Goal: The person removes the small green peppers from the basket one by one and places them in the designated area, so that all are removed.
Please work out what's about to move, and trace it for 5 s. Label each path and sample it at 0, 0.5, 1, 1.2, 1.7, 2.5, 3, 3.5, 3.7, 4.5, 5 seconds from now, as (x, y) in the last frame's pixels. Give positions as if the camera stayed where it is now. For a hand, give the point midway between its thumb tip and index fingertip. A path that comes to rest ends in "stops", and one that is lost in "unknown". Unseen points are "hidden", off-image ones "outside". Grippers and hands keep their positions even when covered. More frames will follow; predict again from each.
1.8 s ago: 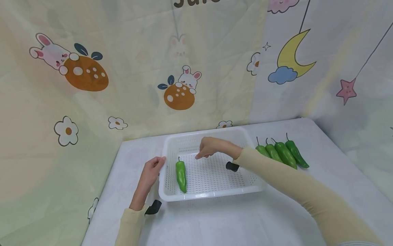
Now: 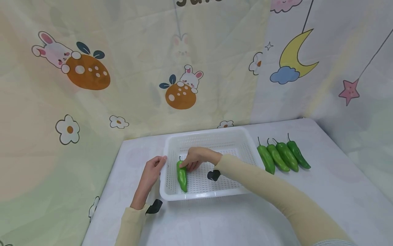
green pepper: (182, 175) (182, 176) (181, 176) (181, 176) (183, 173) (194, 168) (202, 165) (214, 162) (219, 159) (242, 153) (256, 150)
right hand: (184, 169) (182, 169) (181, 170) (181, 170) (183, 166) (193, 161) (201, 158) (213, 154) (218, 152) (240, 145) (254, 142)

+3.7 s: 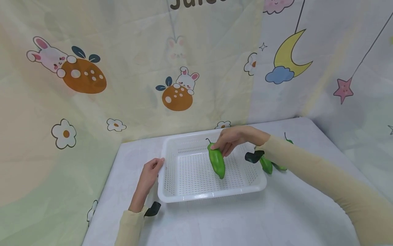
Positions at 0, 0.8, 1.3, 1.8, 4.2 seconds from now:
green pepper: (217, 160) (239, 153) (253, 150) (267, 147) (307, 151)
right hand: (215, 153) (237, 146) (251, 142) (266, 140) (307, 142)

